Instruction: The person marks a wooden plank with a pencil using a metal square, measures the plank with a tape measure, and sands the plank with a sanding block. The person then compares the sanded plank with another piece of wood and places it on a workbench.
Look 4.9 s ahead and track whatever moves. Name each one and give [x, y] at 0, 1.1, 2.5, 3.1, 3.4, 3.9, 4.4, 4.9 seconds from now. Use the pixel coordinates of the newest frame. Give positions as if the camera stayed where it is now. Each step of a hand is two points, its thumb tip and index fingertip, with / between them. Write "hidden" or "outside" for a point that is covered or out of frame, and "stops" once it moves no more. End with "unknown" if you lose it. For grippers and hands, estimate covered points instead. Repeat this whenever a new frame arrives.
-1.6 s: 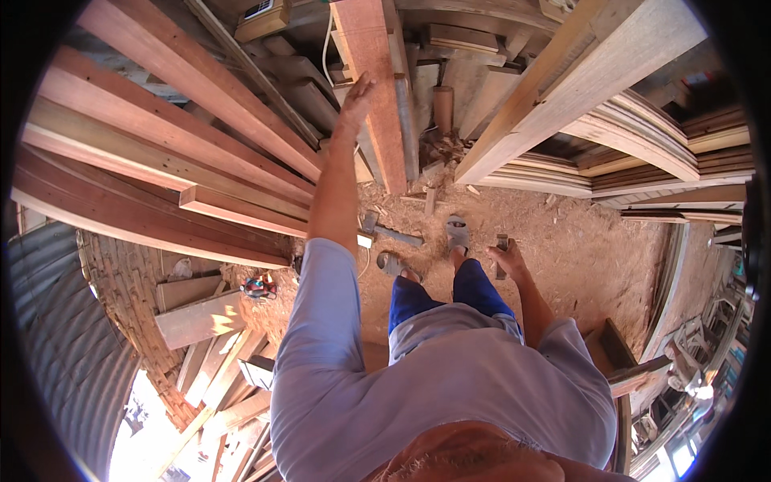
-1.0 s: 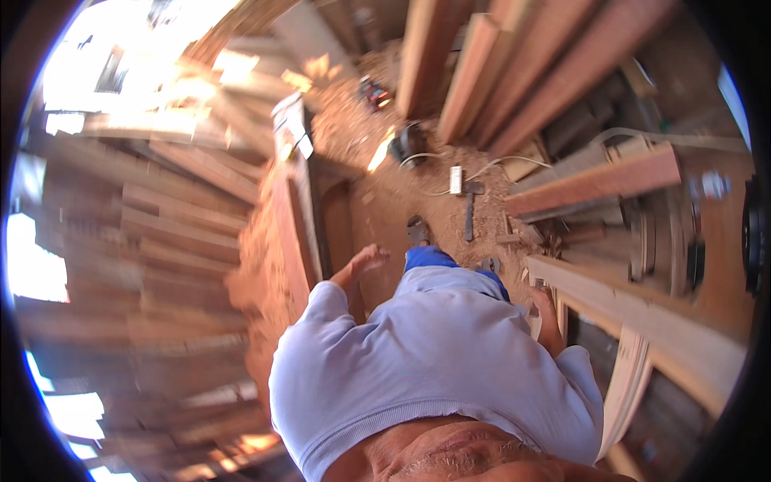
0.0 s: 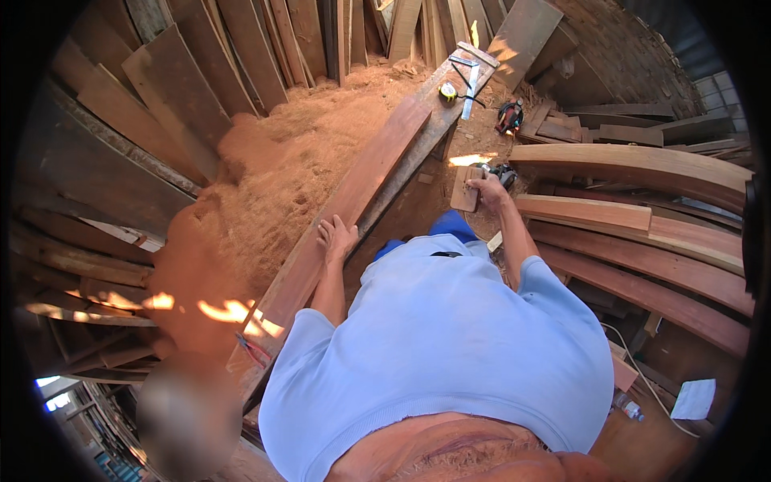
small wooden sanding block: [465, 189] [466, 60] [461, 72] stops
reddish-brown wooden plank: [341, 211] [341, 211] [341, 211] [332, 236] [332, 232] [326, 243] [319, 224] [333, 232]
left hand: [355, 230]/[331, 215] [372, 219]/[334, 209] [324, 293]/[335, 298] [288, 280]/[304, 320] [293, 276]/[300, 320] [300, 291]/[305, 325] [287, 267]/[304, 302] [311, 284]/[315, 300]
right hand: [469, 181]/[467, 176] [456, 71]/[458, 64] [375, 144]/[377, 137] [376, 177]/[367, 168] [379, 177]/[367, 167] [392, 178]/[377, 173] [382, 174]/[366, 170] [399, 198]/[376, 184]

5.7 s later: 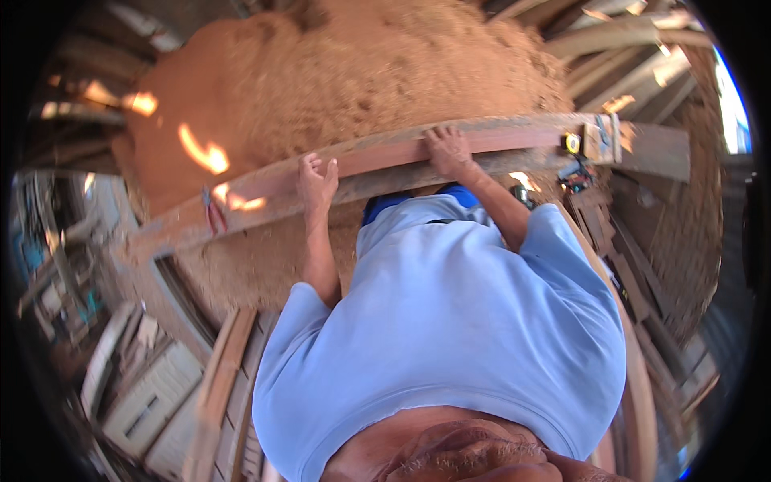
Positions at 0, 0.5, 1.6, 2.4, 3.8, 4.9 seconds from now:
reddish-brown wooden plank: [385, 152] [450, 135] [425, 110] [436, 111] [397, 131] [397, 131]
pale wooden plank: hidden [573, 308] [581, 330] [586, 329] [586, 324] [555, 312]
left hand: [336, 161]/[316, 156] [438, 156]/[443, 124] [437, 136]/[429, 96] [446, 148]/[439, 102] [526, 264]/[515, 282] [517, 294]/[509, 284]
right hand: [433, 153]/[428, 133] [483, 193]/[496, 186] [566, 352]/[567, 360] [573, 341]/[572, 351] [515, 285]/[515, 279] [514, 302]/[513, 304]

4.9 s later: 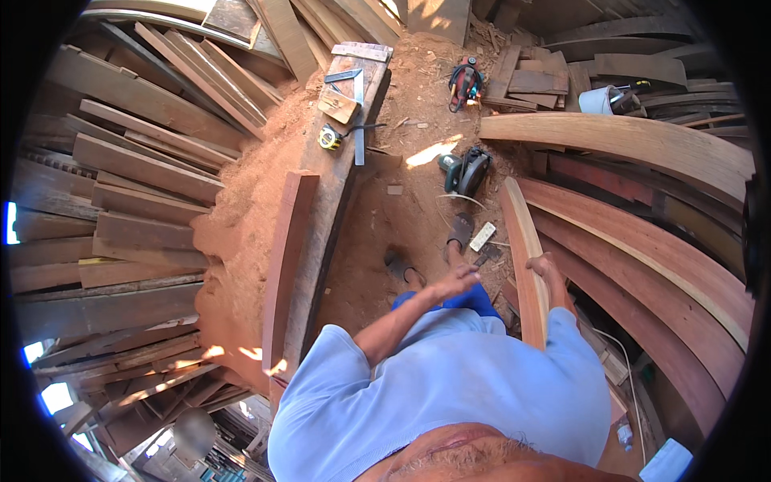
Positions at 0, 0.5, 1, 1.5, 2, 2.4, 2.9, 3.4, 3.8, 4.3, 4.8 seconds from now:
pale wooden plank: [528, 259] [504, 270] [441, 296] [324, 309] [299, 300] [297, 296] [312, 293] [308, 305] stops
left hand: [480, 278]/[479, 269] [460, 243]/[458, 250] [389, 282]/[405, 272] [308, 332]/[312, 318] [290, 316]/[300, 303] [297, 312]/[310, 303] [298, 339]/[311, 344] [286, 371]/[289, 365] [280, 365]/[284, 365] stops
right hand: [527, 266]/[538, 263] [517, 329]/[536, 311] [479, 319]/[474, 295] [342, 286]/[320, 277] [297, 288]/[287, 286] [281, 269]/[274, 261] [333, 169]/[342, 165] [339, 161]/[353, 160] [337, 163]/[350, 161] [332, 169]/[345, 166] [342, 166]/[352, 164]

